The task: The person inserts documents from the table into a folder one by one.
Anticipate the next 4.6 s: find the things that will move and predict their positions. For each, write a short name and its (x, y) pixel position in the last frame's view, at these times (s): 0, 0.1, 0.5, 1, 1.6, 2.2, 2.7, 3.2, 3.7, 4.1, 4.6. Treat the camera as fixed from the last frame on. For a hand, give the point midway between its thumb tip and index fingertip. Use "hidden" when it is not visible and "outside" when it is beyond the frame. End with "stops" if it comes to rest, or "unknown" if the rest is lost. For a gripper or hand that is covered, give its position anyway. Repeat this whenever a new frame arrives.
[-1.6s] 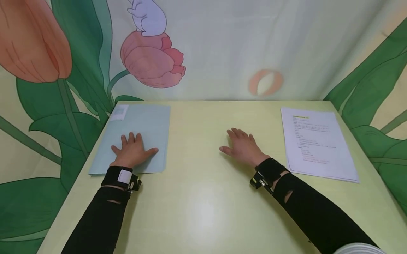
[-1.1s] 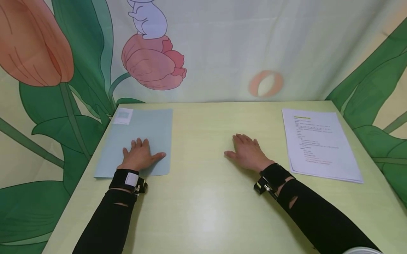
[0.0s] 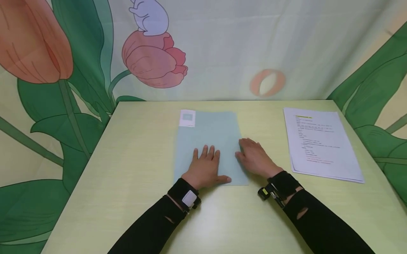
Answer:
light blue folder with metal clip: (211, 147) (214, 148) (216, 147) (216, 147) (219, 141) (216, 142) (204, 143) (196, 140) (193, 142) (197, 143) (198, 145)
left hand: (222, 163) (226, 164) (205, 152) (208, 170) (210, 169) (210, 149) (182, 141) (166, 140) (122, 142) (136, 144) (183, 146)
right hand: (238, 145) (239, 145) (244, 144) (245, 144) (247, 141) (234, 130) (223, 148) (224, 153) (229, 152) (232, 151) (232, 150)

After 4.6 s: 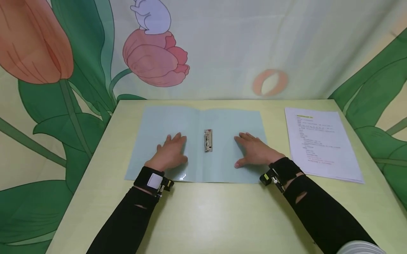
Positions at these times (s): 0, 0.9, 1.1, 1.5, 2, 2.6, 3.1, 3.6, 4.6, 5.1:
text sheet with yellow highlighted heading: (322, 143) (322, 143) (322, 143) (322, 143) (322, 143) (322, 143) (322, 143) (322, 143) (322, 143) (311, 139)
left hand: (185, 146) (205, 147) (206, 146) unknown
right hand: (234, 150) (215, 145) (215, 146) (214, 145) (211, 139) (211, 129) (216, 128) (223, 132) (271, 139) (274, 151)

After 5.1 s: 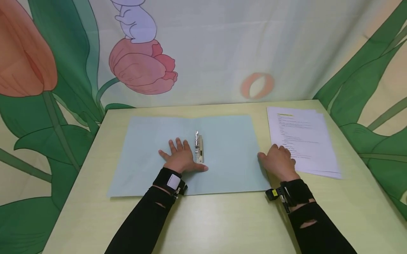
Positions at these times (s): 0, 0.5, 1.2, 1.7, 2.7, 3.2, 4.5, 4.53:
text sheet with yellow highlighted heading: (300, 138) (296, 138) (286, 136) (282, 134) (248, 126) (230, 138) (228, 151) (228, 151)
right hand: (265, 152) (290, 157) (298, 155) (303, 152) (271, 146) (256, 151) (255, 158) (256, 158)

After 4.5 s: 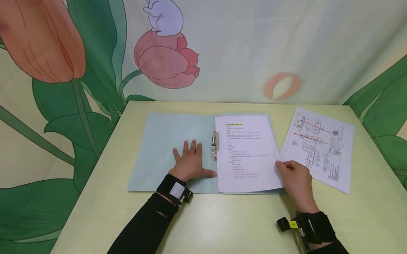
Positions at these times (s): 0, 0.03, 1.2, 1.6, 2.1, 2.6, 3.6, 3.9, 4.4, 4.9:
technical drawing sheet with red lines: (319, 147) (319, 147) (319, 147) (319, 147) (319, 147) (319, 147) (319, 147) (319, 147) (319, 147) (312, 139)
right hand: (275, 163) (275, 163) (277, 164) (276, 164) (278, 166) (277, 166) (276, 166) (280, 164) (316, 160) (309, 159)

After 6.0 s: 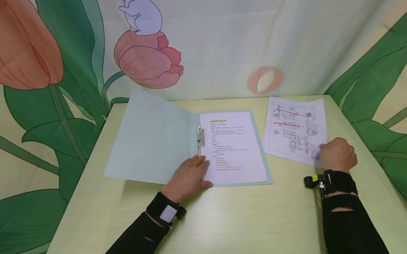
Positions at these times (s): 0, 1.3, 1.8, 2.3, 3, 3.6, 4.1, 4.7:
technical drawing sheet with red lines: (296, 131) (239, 141) (236, 142) (231, 143) (231, 144) stops
right hand: (323, 148) (265, 153) (263, 154) (258, 155) (257, 155) (283, 145) (297, 144) (319, 148)

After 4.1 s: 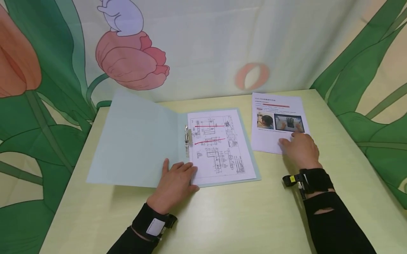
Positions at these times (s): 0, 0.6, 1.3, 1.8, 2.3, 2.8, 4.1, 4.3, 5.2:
sheet with two color photos: (280, 123) (280, 123) (282, 120) (276, 110) (233, 132) (225, 142) (217, 143) stops
left hand: (196, 177) (197, 177) (197, 177) (197, 177) (197, 177) (191, 172) (190, 172) (191, 172) (176, 151)
right hand: (283, 139) (305, 141) (310, 134) (299, 131) (261, 150) (253, 156) (245, 157) stops

